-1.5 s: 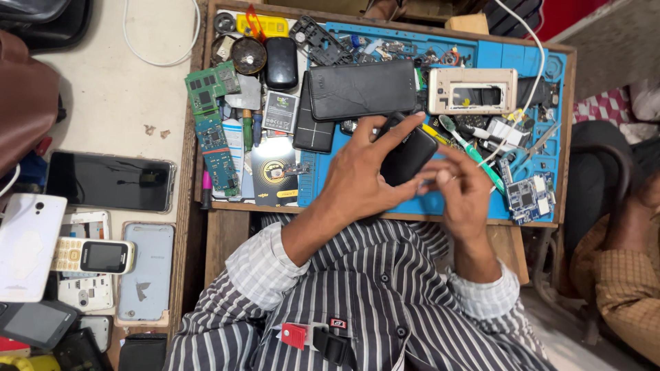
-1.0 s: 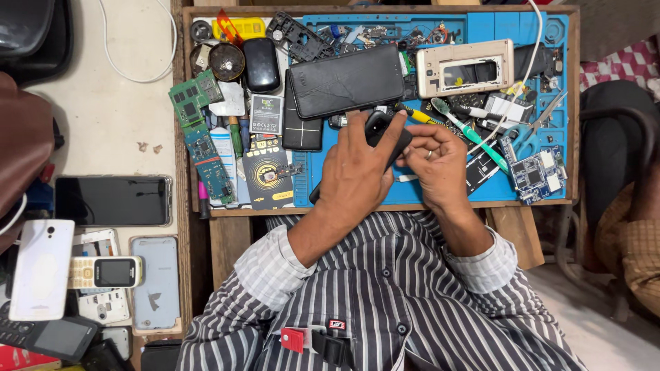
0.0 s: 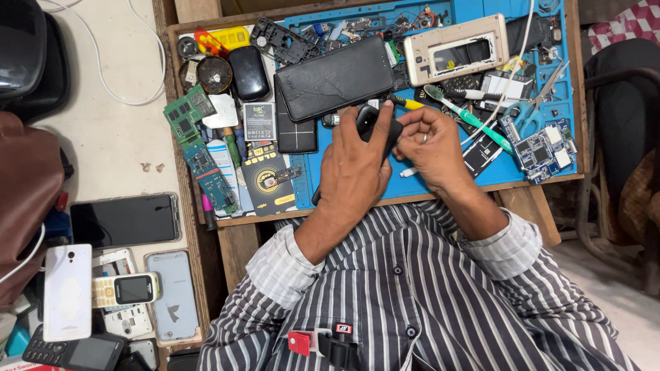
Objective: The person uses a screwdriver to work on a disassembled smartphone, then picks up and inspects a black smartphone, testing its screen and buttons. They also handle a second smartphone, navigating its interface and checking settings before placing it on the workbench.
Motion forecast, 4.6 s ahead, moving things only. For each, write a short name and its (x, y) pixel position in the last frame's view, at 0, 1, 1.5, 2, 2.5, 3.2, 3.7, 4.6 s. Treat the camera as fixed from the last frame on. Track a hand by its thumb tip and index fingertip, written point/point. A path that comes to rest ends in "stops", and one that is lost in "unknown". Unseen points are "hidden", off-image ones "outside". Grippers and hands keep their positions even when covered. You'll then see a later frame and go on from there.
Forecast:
black smartphone: (366, 144) (401, 175) (394, 176) (395, 160) (373, 174) (390, 180) (401, 178) (399, 158)
left hand: (382, 159)/(388, 102) (403, 189)/(399, 149) (394, 187)/(390, 169) (349, 194)/(353, 169) (345, 190)/(348, 176) (370, 197)/(370, 175) (385, 189)/(389, 173) (353, 172)/(358, 158)
right hand: (398, 138)/(397, 125) (415, 160)/(412, 148) (410, 165)/(407, 153) (442, 137)/(437, 126) (384, 177)/(384, 163) (405, 172)/(404, 162) (409, 180)/(418, 167) (419, 156)/(423, 140)

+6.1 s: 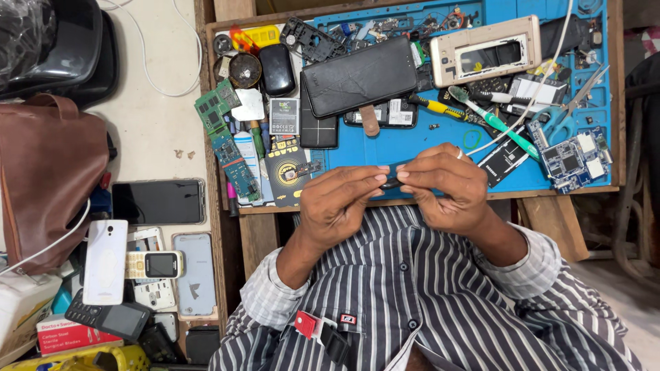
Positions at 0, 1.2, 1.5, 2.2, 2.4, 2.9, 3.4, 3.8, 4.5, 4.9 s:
black smartphone: (393, 180) (404, 161) (406, 158) (397, 150) (403, 146) (409, 154) (403, 156) (404, 152) (408, 157) (429, 169)
left hand: (379, 186)/(382, 178) (379, 165)/(394, 153) (369, 157)/(385, 147) (359, 136)/(373, 122) (362, 126)/(377, 102) (382, 156)/(391, 115) (388, 167)/(391, 122) (404, 177)/(391, 107) (414, 176)/(392, 106) (427, 207)/(412, 135)
right hand: (402, 184)/(405, 177) (415, 167)/(418, 160) (429, 157)/(434, 156) (405, 173)/(419, 126) (407, 178)/(423, 116) (425, 199)/(412, 132) (418, 199)/(407, 133) (423, 197)/(407, 133) (421, 205)/(400, 137) (414, 204)/(411, 137)

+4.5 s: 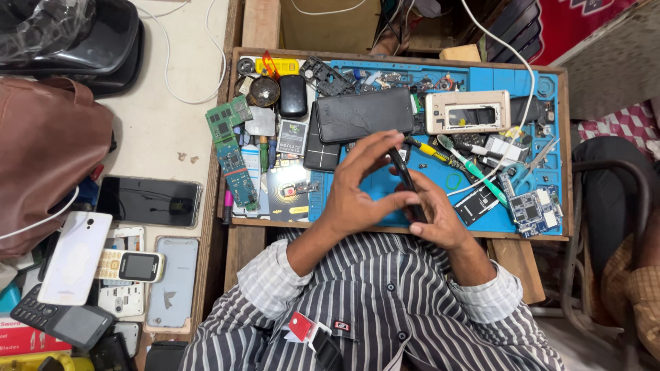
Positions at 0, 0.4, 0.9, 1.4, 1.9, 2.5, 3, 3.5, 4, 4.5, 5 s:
black smartphone: (407, 185) (425, 197) (421, 198) (414, 196) (417, 187) (458, 156) (453, 162) (439, 160) (435, 160) (430, 162) (426, 162)
left hand: (414, 200)/(401, 138) (424, 228)/(419, 162) (410, 190)/(405, 140) (404, 185)/(394, 137) (414, 205)/(393, 134) (412, 199)/(410, 175) (415, 216)/(414, 175) (414, 215)/(407, 177) (414, 215)/(407, 177) (412, 217)/(404, 169) (414, 218)/(401, 162)
right hand: (415, 230)/(397, 171) (405, 231)/(408, 170) (455, 197)/(394, 198) (455, 181)/(391, 197) (455, 171)/(390, 169) (460, 167)/(453, 154) (477, 173)/(460, 147) (427, 201)/(455, 147) (436, 212)/(459, 147) (432, 212)/(456, 145) (435, 201)/(447, 145)

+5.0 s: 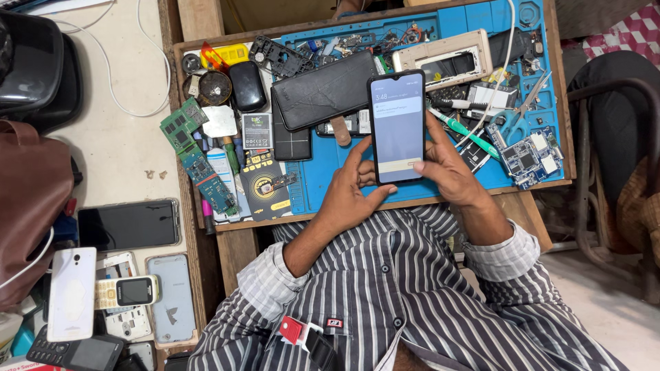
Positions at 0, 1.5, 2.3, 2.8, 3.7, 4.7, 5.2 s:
right hand: (415, 168)/(419, 105) (407, 154)/(412, 120) (415, 154)/(414, 119) (389, 172)/(411, 116) (425, 140)/(409, 123) (408, 180)/(412, 111) (407, 177)/(413, 113)

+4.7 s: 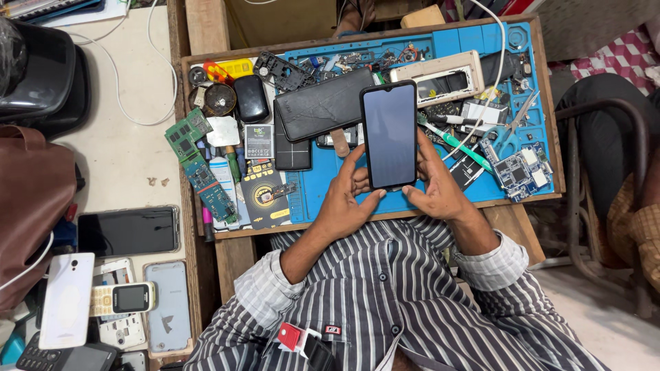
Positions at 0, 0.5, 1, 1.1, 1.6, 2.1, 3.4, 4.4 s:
black smartphone: (391, 135) (394, 136) (393, 134) (391, 133) (392, 134) (393, 136) (390, 136) (408, 165)
left hand: (383, 192)/(364, 143) (383, 192)/(367, 143) (383, 192)/(365, 142) (383, 192)/(365, 141) (384, 192)/(366, 142) (386, 193)/(369, 142) (387, 196)/(365, 141) (387, 217)/(389, 156)
right hand: (406, 190)/(409, 124) (405, 187)/(410, 126) (399, 187)/(410, 125) (397, 187)/(409, 124) (394, 185)/(412, 124) (394, 189)/(410, 125) (414, 192)/(412, 127) (450, 147)/(431, 95)

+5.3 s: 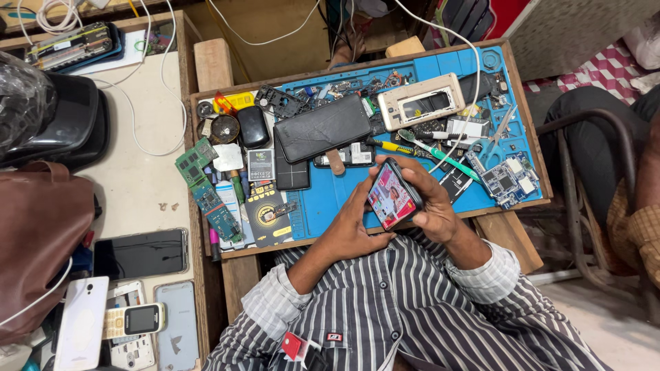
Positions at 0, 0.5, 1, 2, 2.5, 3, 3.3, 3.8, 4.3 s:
black smartphone: (393, 194) (394, 192) (406, 182) (398, 184) (444, 170) (454, 104) (423, 109) (398, 148) (356, 156)
black leather flip case: (323, 129) (323, 129) (323, 129) (323, 129) (323, 129) (315, 119) (260, 135) (365, 153) (354, 158)
left hand: (393, 237)/(374, 166) (387, 233)/(376, 165) (390, 233)/(375, 167) (376, 210)/(379, 179) (370, 201)/(355, 150) (316, 152)/(294, 106) (270, 160)/(272, 117) (365, 165)/(353, 144) (368, 175)/(351, 146)
right hand: (416, 216)/(407, 172) (422, 216)/(418, 160) (476, 150)/(425, 133) (437, 148)/(385, 143) (475, 144)/(438, 135) (447, 81)/(437, 77) (424, 84)/(411, 77) (403, 134)/(397, 105) (354, 177)/(357, 120)

